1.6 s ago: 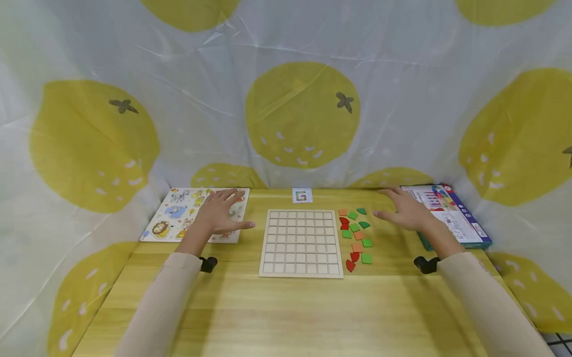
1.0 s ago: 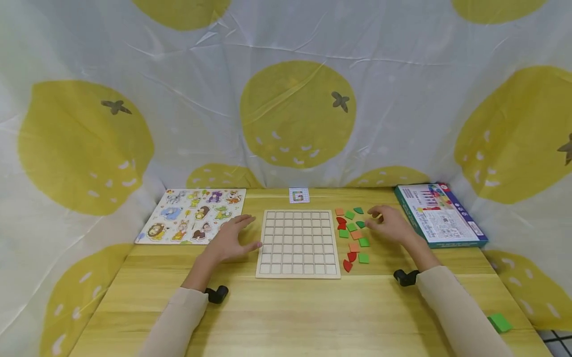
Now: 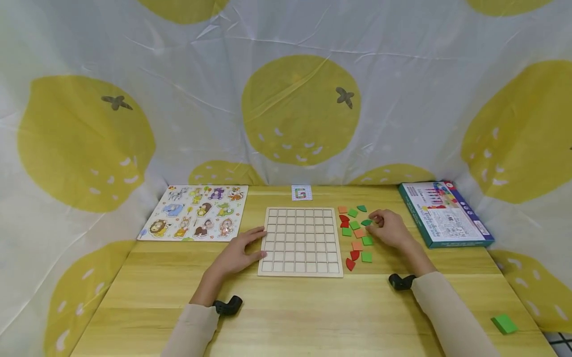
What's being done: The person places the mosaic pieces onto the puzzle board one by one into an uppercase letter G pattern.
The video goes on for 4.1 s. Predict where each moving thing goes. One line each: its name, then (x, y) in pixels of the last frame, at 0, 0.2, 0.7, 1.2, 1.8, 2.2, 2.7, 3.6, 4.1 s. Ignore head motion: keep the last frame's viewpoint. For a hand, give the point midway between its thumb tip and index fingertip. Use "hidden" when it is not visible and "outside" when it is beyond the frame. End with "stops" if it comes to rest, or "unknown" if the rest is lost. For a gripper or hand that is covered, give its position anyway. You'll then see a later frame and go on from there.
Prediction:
dark green quarter-circle tile: (366, 222) (366, 223) (364, 221) (346, 214) (307, 217) (291, 219) (280, 220) stops
right hand: (363, 224) (364, 224) (362, 222) (342, 217) (303, 218) (287, 220) (276, 220) (280, 220) (308, 217)

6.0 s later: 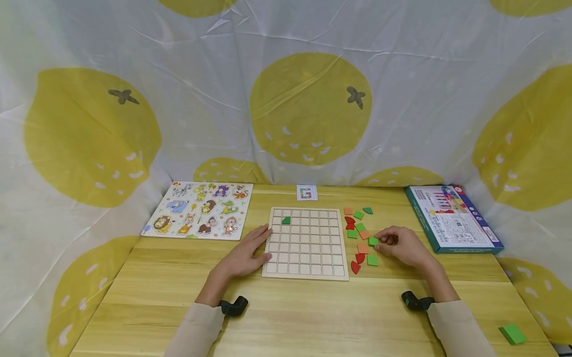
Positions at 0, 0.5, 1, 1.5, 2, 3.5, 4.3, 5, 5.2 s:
light green square tile: (373, 241) (366, 234) (341, 226) (318, 221) (302, 218) (296, 221) stops
right hand: (371, 244) (364, 236) (338, 229) (313, 224) (297, 221) (295, 221) (342, 227) (360, 237) (361, 239)

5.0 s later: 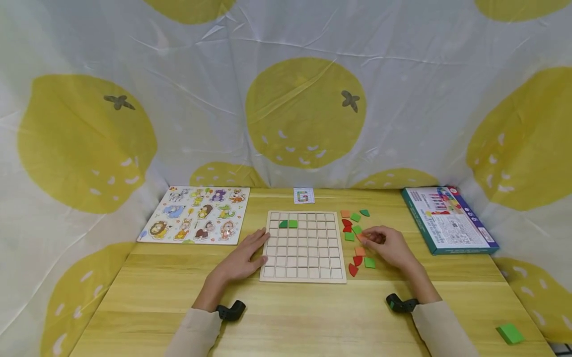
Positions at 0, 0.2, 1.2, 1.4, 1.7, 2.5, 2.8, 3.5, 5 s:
orange square tile: (361, 238) (362, 238) (364, 237) (362, 232) (349, 230) (318, 221) (308, 222) (302, 224) (302, 224)
right hand: (357, 239) (358, 241) (361, 238) (359, 235) (347, 233) (314, 224) (304, 224) (298, 224) (343, 215)

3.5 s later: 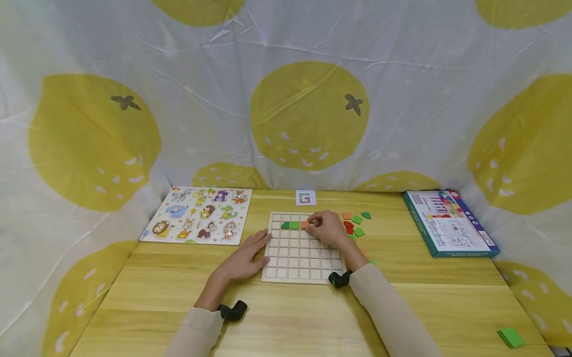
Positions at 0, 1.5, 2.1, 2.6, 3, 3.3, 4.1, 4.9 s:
right hand: (301, 225) (345, 217) (363, 213) (366, 222) (362, 219) (363, 222) (363, 225) (358, 224)

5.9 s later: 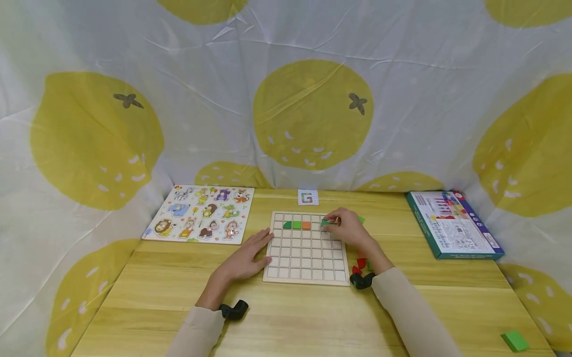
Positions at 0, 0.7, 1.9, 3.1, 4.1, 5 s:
light green square tile: (361, 232) (361, 232) hidden (362, 233) (362, 233) (340, 227)
right hand: (318, 225) (309, 227) (317, 223) (358, 234) (361, 236) (337, 231)

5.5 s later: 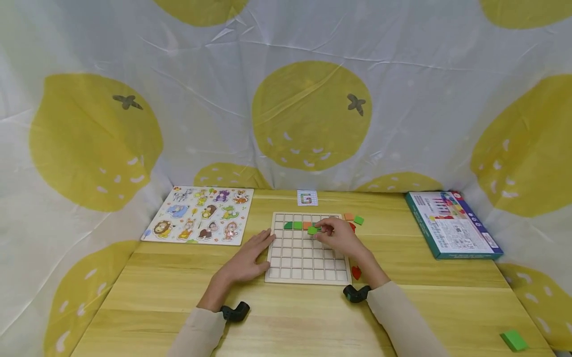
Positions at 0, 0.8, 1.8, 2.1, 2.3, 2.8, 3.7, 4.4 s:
light green square tile: (313, 230) (293, 232) (288, 233) stops
right hand: (309, 233) (288, 234) (284, 234) (284, 235) (285, 234) (310, 231) (356, 247) (362, 250)

